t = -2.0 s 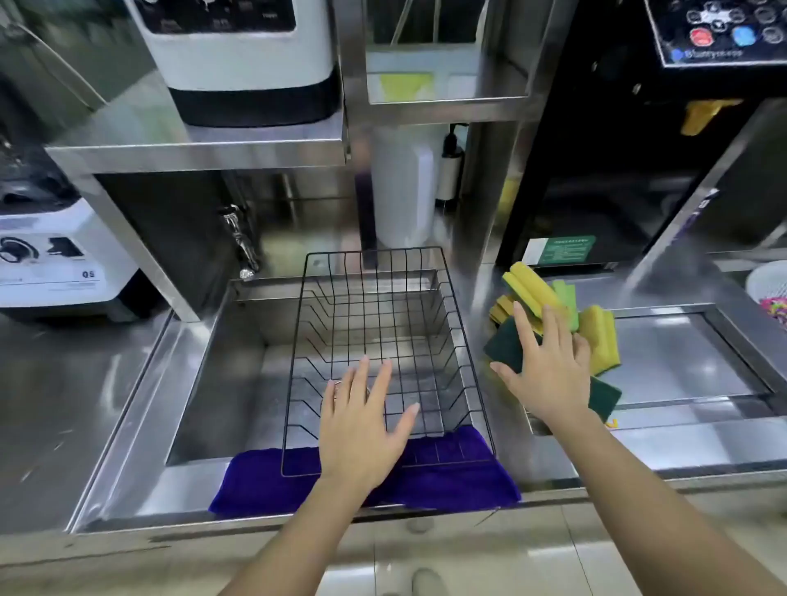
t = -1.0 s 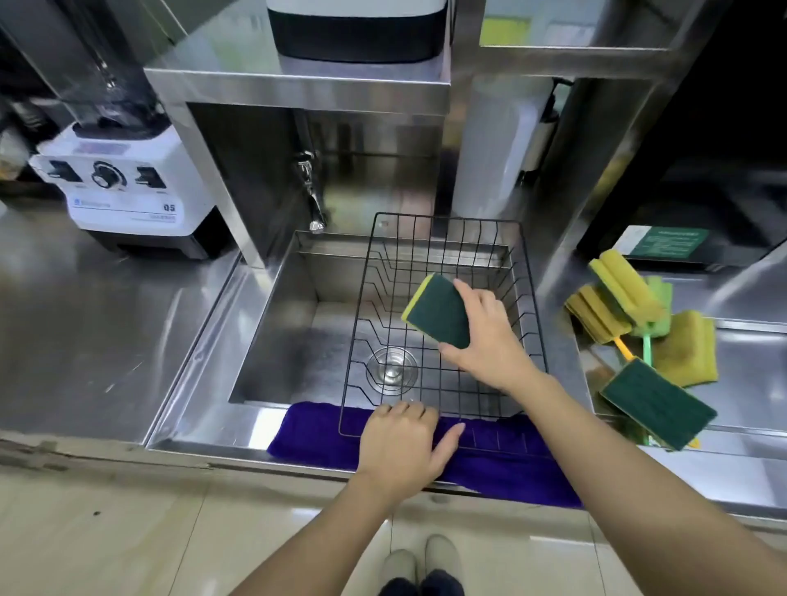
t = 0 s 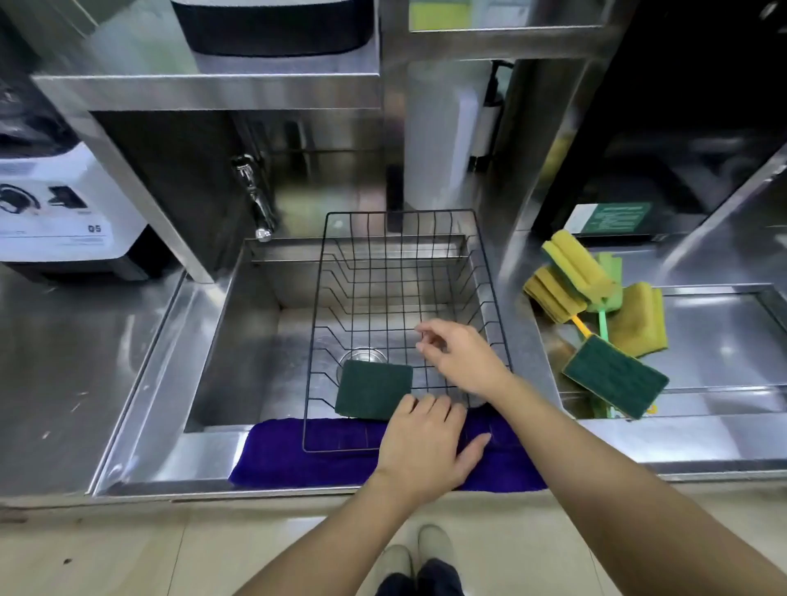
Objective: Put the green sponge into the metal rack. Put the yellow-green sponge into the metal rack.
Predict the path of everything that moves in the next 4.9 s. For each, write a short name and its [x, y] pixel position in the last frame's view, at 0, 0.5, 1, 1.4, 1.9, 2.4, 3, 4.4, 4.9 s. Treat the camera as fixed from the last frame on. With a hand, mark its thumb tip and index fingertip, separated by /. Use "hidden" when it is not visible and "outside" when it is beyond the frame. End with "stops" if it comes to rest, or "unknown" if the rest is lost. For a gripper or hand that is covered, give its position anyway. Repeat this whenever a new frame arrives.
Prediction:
green and yellow sponge: [615, 376] [595, 368] [592, 333] [465, 284] [390, 324] [386, 343] [374, 341] stops
yellow sponge with green pad: [579, 267] [579, 267] [579, 267] [579, 267] [579, 267] [579, 267] [579, 267] [488, 212] [389, 275]
left hand: [483, 433]/[450, 429] [519, 418]/[485, 408] [514, 428]/[476, 410] [451, 434]/[411, 421] [429, 444]/[396, 421] [421, 436]/[396, 423] [472, 451]/[444, 425] [468, 448]/[434, 426] [436, 444]/[408, 416]
right hand: [419, 342]/[413, 326] [603, 365]/[648, 334] [595, 329]/[633, 307] [486, 277]/[497, 280] [405, 309]/[413, 308] [400, 327]/[406, 338] [400, 341]/[402, 327] [488, 229]/[511, 213] [406, 271]/[407, 267]

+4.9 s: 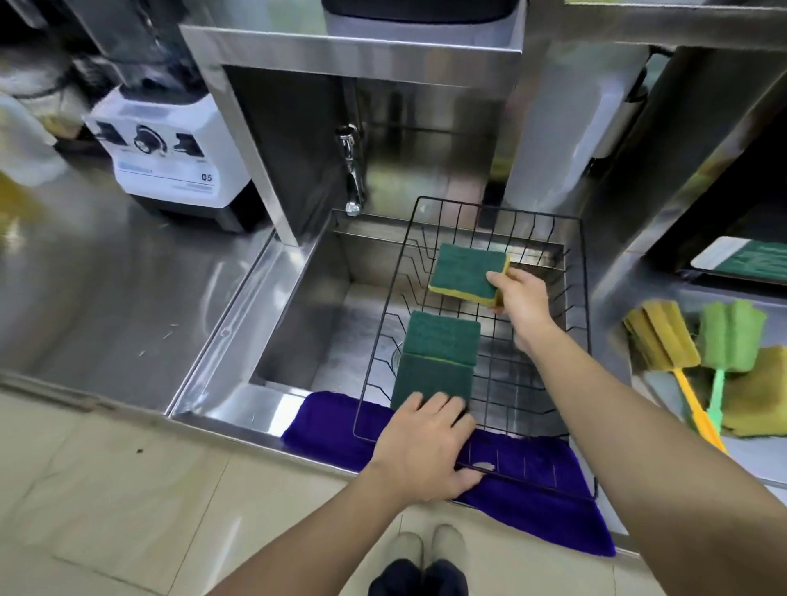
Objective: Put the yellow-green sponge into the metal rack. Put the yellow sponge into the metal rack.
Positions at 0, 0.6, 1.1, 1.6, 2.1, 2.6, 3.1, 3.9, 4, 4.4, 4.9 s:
yellow sponge with green pad: [469, 274] [447, 296] stops
worn yellow sponge with green pad: [756, 393] [756, 393] [756, 393] [756, 393] [770, 385] [758, 285] [536, 241] [477, 250] [478, 250] [462, 254] [456, 255]
left hand: [485, 465]/[459, 426] [487, 462]/[459, 427] [520, 482]/[490, 430] [614, 521]/[565, 454] [621, 525]/[572, 456] [597, 517]/[563, 439] [522, 476]/[471, 427] stops
right hand: [488, 273]/[488, 269] [465, 296]/[476, 304] [492, 297]/[493, 290] [730, 341]/[729, 327] [742, 397]/[761, 426] [743, 327]/outside [570, 250]/[591, 230] [494, 277]/[502, 262] [495, 276]/[503, 262] [479, 272]/[487, 264] [472, 283]/[473, 279]

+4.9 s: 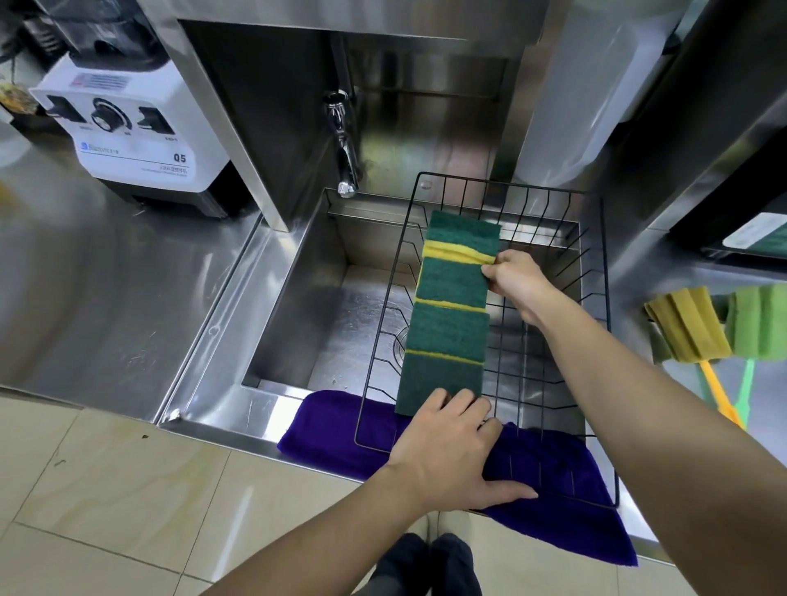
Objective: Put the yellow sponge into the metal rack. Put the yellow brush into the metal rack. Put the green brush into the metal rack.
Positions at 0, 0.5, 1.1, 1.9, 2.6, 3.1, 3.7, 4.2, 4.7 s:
yellow sponge brush with orange handle: [700, 353] [700, 353] [695, 350] [719, 200] [504, 304] stops
green sponge brush: [754, 353] [754, 353] [754, 353] [754, 353] [754, 353] [754, 353] [754, 353] [759, 360] outside
left hand: [532, 485]/[481, 429] [534, 486]/[480, 437] [610, 507]/[558, 436] [562, 499]/[513, 426] [553, 491]/[492, 448] [552, 490]/[494, 443] [638, 520]/[572, 446] [635, 516]/[574, 443] [630, 523]/[567, 434]
right hand: [480, 269]/[480, 263] [505, 255]/[502, 248] [701, 358]/[732, 349] [687, 250]/[683, 259] [493, 335]/[497, 346] [490, 347]/[502, 363] [711, 360]/[747, 355] [728, 413]/[736, 422] [697, 301]/[695, 320]

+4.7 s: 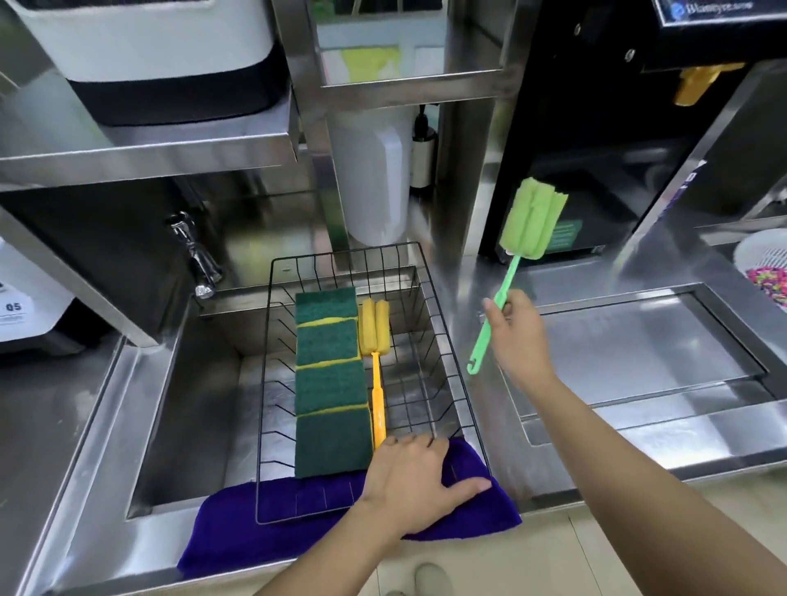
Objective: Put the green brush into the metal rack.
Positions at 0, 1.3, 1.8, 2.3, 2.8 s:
green sponge brush: [520, 252] [410, 345] [400, 336] stops
left hand: [492, 483]/[449, 435] [458, 480]/[430, 451] [391, 354]/[386, 327] [395, 351]/[387, 318] [389, 348]/[388, 310]
right hand: [487, 299]/[492, 312] [409, 392]/[413, 394] [393, 330]/[391, 289] [388, 339]/[386, 298] [386, 340]/[389, 303]

